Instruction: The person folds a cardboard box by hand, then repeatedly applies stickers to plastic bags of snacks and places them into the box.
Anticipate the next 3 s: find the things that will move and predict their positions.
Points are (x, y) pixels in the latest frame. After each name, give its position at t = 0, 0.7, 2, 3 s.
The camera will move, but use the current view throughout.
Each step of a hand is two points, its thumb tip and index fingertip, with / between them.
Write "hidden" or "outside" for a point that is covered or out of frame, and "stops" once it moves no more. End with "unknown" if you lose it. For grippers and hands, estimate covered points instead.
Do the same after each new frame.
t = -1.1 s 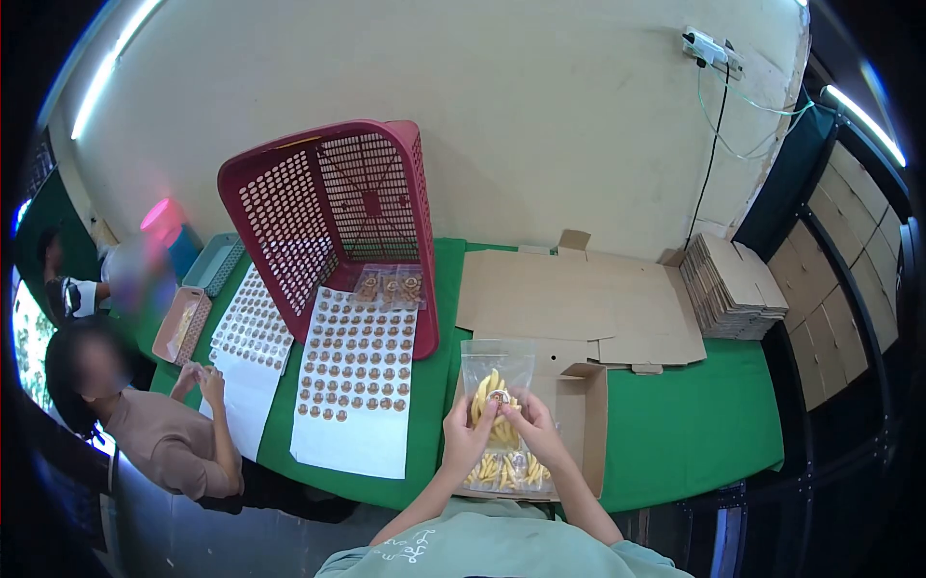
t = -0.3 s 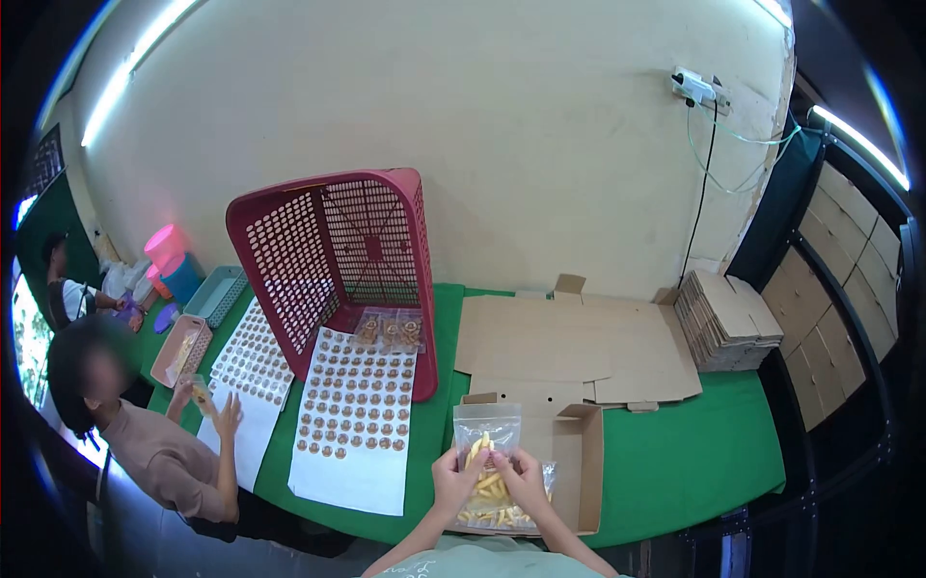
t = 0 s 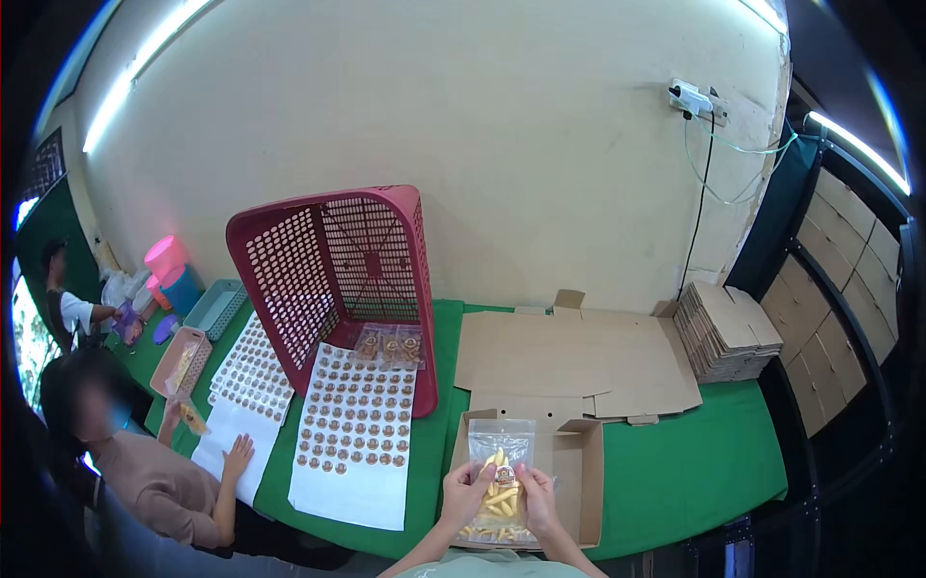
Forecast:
left hand: (494, 466)/(494, 466) (490, 471)/(486, 454) (488, 478)/(477, 480) (500, 482)/(499, 483)
right hand: (521, 468)/(510, 469) (495, 472)/(499, 458) (493, 487)/(493, 485) (512, 474)/(508, 477)

